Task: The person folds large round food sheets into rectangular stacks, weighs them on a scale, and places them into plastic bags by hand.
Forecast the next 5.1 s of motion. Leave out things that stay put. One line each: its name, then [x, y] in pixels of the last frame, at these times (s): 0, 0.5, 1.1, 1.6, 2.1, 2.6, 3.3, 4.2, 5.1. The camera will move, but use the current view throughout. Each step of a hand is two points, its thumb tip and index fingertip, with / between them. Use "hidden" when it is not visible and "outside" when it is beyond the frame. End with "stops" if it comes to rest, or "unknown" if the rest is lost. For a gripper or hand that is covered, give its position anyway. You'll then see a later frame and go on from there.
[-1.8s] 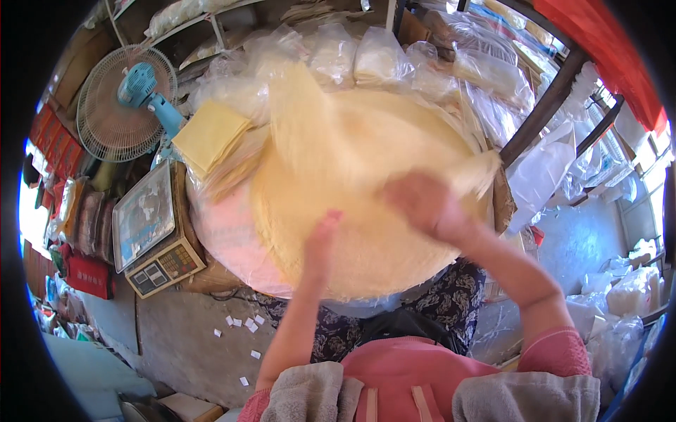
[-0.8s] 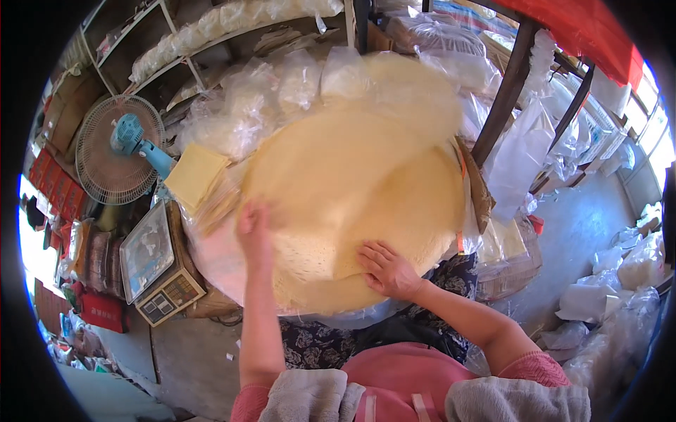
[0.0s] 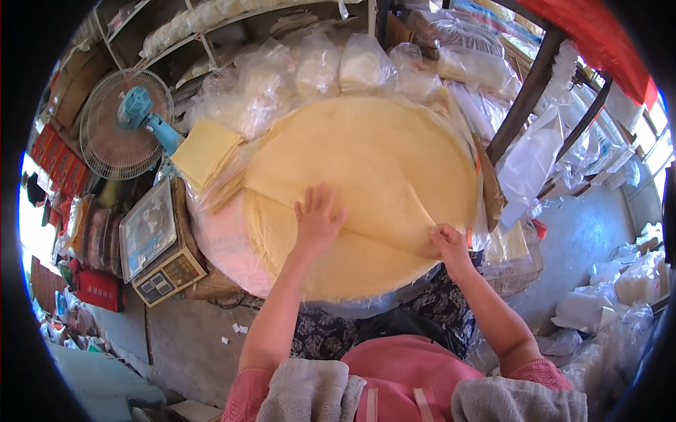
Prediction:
thin round pale yellow food sheet: [354, 179] [361, 189] [345, 195] [333, 190] [341, 198] [354, 204] [354, 197] [363, 212] [357, 212]
left hand: [340, 211]/[330, 189] [354, 222]/[345, 200] [341, 237]/[332, 208] [332, 235]/[328, 213] [327, 242]/[334, 222] [317, 265]/[316, 246] [313, 188]/[309, 177] [333, 179]/[336, 151] [338, 268]/[345, 246]
right hand: [433, 231]/[430, 235] [404, 216]/[412, 203] [384, 203]/[386, 191] [355, 203]/[358, 173] [373, 240]/[369, 214] [401, 239]/[401, 233] [384, 184]/[382, 181] [389, 170]/[372, 150] [354, 204]/[349, 180]

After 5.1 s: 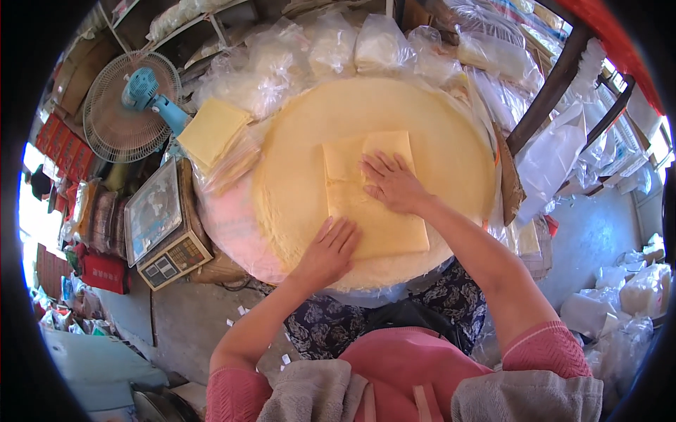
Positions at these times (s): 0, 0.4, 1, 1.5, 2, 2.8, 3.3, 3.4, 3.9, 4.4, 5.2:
thin round pale yellow food sheet: [372, 197] [374, 206] [375, 194] [374, 195] [382, 192] [381, 196] [379, 195] [378, 194] [264, 217] [175, 205] [166, 206]
left hand: [349, 256]/[358, 233] [337, 232]/[338, 224] [343, 201]/[328, 194] [367, 190]/[352, 168] [375, 189]/[362, 168] [374, 189]/[360, 168] [374, 188]/[357, 165] [373, 188]/[355, 163] [248, 222]/[235, 205] [161, 217]/[158, 212] [168, 219]/[155, 209]
right hand: [369, 189]/[365, 163] [381, 198]/[375, 182] [406, 183]/[413, 183] [403, 188]/[408, 175] [419, 204]/[424, 188] [401, 195]/[403, 166] [414, 183]/[416, 162] [421, 181]/[424, 163] [424, 189]/[420, 172] [428, 190]/[420, 179] [421, 193]/[416, 184]

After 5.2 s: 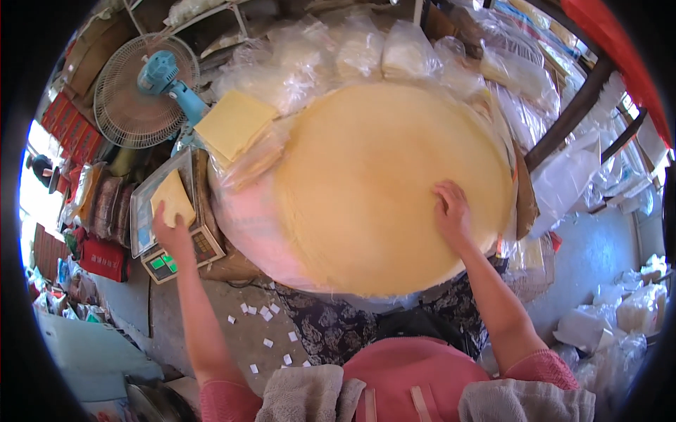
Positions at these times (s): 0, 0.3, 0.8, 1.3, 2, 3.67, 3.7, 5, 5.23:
thin round pale yellow food sheet: [173, 200] [168, 215] stops
thin round pale yellow food sheet: [391, 185] [391, 185] [391, 190] [390, 189] [387, 188] [393, 168] [392, 169] [393, 176] [398, 171]
left hand: [175, 215]/[161, 203] [277, 258]/[278, 242] [357, 292]/[369, 285] [361, 292]/[369, 285] [350, 298]/[361, 294] [355, 259]/[352, 248] [355, 257]/[352, 247] [326, 227]/[337, 243] [330, 229]/[338, 244]
right hand: [443, 201]/[439, 192] [408, 247]/[407, 233] [395, 267]/[398, 259] [384, 264]/[386, 254] [365, 267]/[370, 257] [408, 173]/[405, 183] [403, 177]/[400, 187] [354, 222]/[367, 229] [384, 194]/[388, 200]

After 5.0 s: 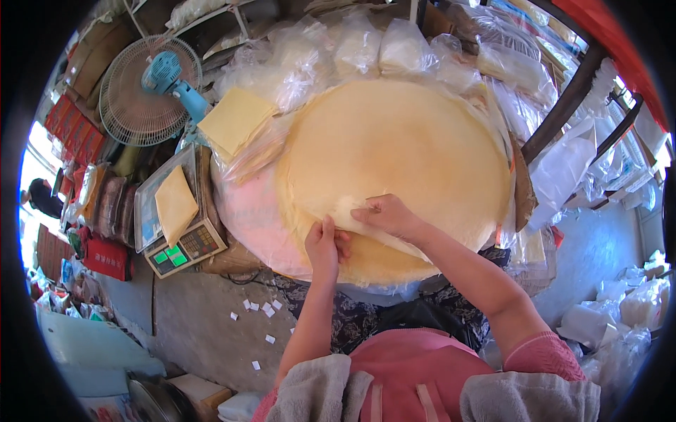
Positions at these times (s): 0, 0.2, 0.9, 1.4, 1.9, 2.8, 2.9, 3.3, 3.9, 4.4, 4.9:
thin round pale yellow food sheet: [393, 169] [400, 165] [394, 167] [393, 164] [407, 172] [432, 172] [454, 167] [474, 164] [544, 108] [421, 184] [421, 210]
left hand: [328, 215]/[338, 230] [332, 217]/[339, 232] [349, 221]/[353, 231] [338, 220]/[328, 211] [336, 220]/[324, 207] [405, 247]/[402, 244] [401, 245]/[398, 243] [445, 239]/[446, 212] [448, 241]/[448, 214] [272, 212]/[302, 197] [353, 225]/[333, 208]
right hand: [354, 211]/[367, 218] [384, 185]/[388, 191] [367, 196]/[369, 205] [352, 195]/[360, 192] [418, 191]/[417, 192] [462, 185]/[460, 183] [519, 167]/[510, 164] [540, 151]/[535, 147] unknown

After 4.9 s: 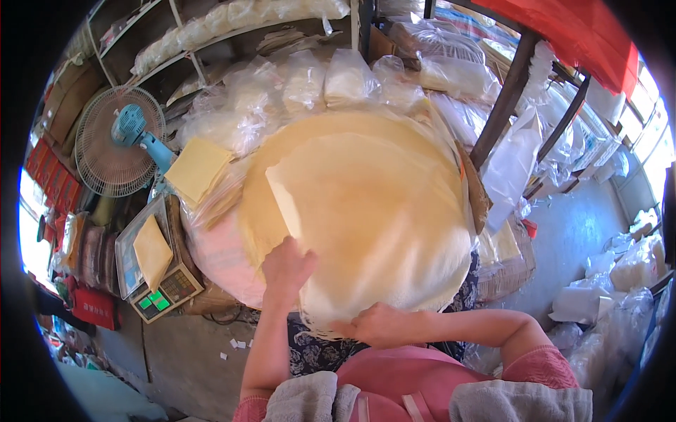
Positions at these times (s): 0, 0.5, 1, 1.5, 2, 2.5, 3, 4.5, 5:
thin round pale yellow food sheet: [370, 232] [325, 273] [313, 163] [331, 209] [353, 204] [352, 201] [331, 200] stops
left hand: [310, 256]/[290, 243] [206, 250]/[221, 238] [170, 194]/[166, 171] [268, 259]/[273, 266] [339, 237]/[326, 211] [344, 243]/[335, 218] [344, 242]/[326, 214] [158, 353]/[138, 365] [166, 373]/[149, 386]
right hand: [364, 338]/[334, 323] [398, 350]/[370, 346] [492, 158]/[484, 133] [434, 252]/[421, 245] [436, 259]/[433, 249] [426, 204]/[439, 195] [365, 225]/[358, 197] [354, 217]/[353, 195] [352, 215]/[351, 193]

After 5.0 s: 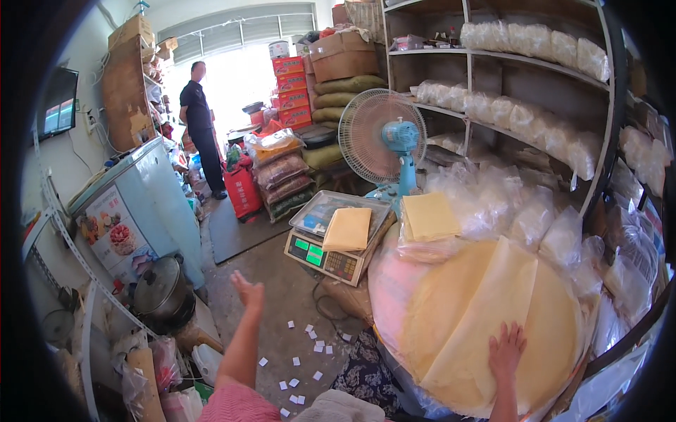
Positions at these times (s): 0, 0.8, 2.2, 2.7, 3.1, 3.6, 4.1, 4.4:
thin round pale yellow food sheet: [491, 316] [495, 314] [499, 333] [499, 334] [501, 332] [494, 333] [492, 341] [495, 341]
left hand: [257, 284]/[234, 271] [449, 367]/[468, 351] [449, 351]/[454, 341] [452, 351]/[455, 338] [462, 352]/[475, 339] [496, 277]/[496, 276] [486, 293]/[496, 293] [493, 332]/[500, 312]
right hand: [493, 342]/[506, 327] [494, 341]/[508, 326] [506, 377]/[507, 379] [516, 363]/[513, 373] [500, 365]/[516, 350] [534, 303]/[539, 305] [539, 322]/[533, 316] [512, 329]/[511, 314]

